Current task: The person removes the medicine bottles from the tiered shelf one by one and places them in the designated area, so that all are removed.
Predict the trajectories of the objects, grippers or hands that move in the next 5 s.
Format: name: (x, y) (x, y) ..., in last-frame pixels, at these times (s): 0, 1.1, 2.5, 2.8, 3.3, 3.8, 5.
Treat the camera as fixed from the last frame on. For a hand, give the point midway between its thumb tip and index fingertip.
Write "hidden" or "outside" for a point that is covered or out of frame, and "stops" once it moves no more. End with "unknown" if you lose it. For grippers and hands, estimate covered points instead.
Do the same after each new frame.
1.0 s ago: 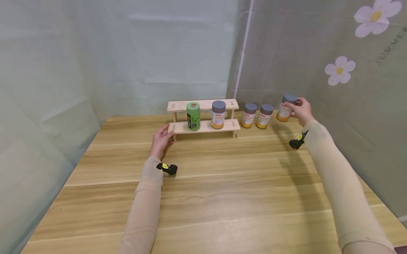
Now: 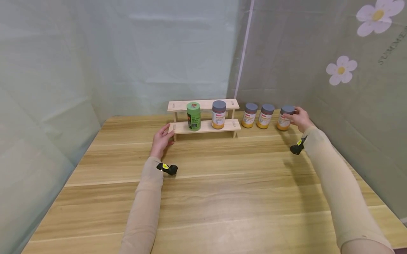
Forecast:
right hand: (282, 110) (283, 108) (266, 97) (256, 97) (243, 101) (231, 103) (214, 107)

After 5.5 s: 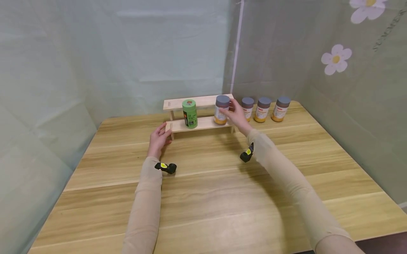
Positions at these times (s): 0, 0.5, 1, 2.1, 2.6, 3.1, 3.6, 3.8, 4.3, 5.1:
medicine bottle with gray cap: (221, 110) (224, 110) (230, 108) (246, 109) (252, 111) (255, 116) (255, 119) stops
right hand: (216, 103) (220, 103) (225, 102) (241, 103) (247, 105) (250, 110) (251, 113) (250, 113) (250, 114) (252, 109)

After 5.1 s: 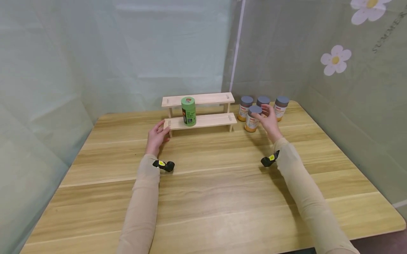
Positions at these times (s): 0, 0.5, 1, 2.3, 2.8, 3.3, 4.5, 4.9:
right hand: (252, 108) (252, 104) (247, 104) (225, 107) (218, 109) (206, 113) (188, 114) (185, 113)

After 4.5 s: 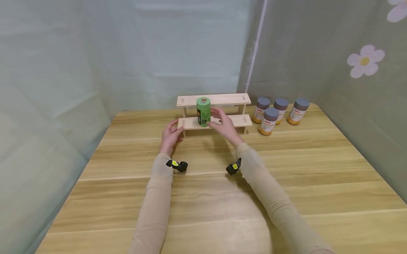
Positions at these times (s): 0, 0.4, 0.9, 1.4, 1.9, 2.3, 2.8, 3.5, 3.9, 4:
green medicine bottle: (203, 111) (204, 111) (204, 112) (204, 113) (208, 112) (213, 111) (221, 109) (227, 107) (234, 107) (236, 106)
right hand: (203, 115) (200, 114) (198, 111) (198, 112) (202, 110) (207, 110) (215, 108) (221, 106) (228, 106) (231, 105)

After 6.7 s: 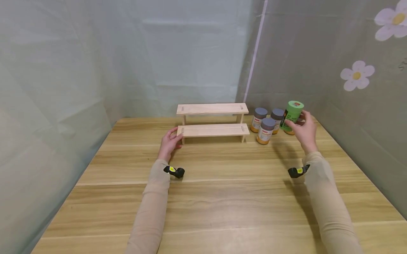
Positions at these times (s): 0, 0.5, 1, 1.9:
green medicine bottle: (292, 116) (287, 123) (284, 132) (286, 132)
right hand: (287, 115) (283, 121) (280, 129) (280, 131)

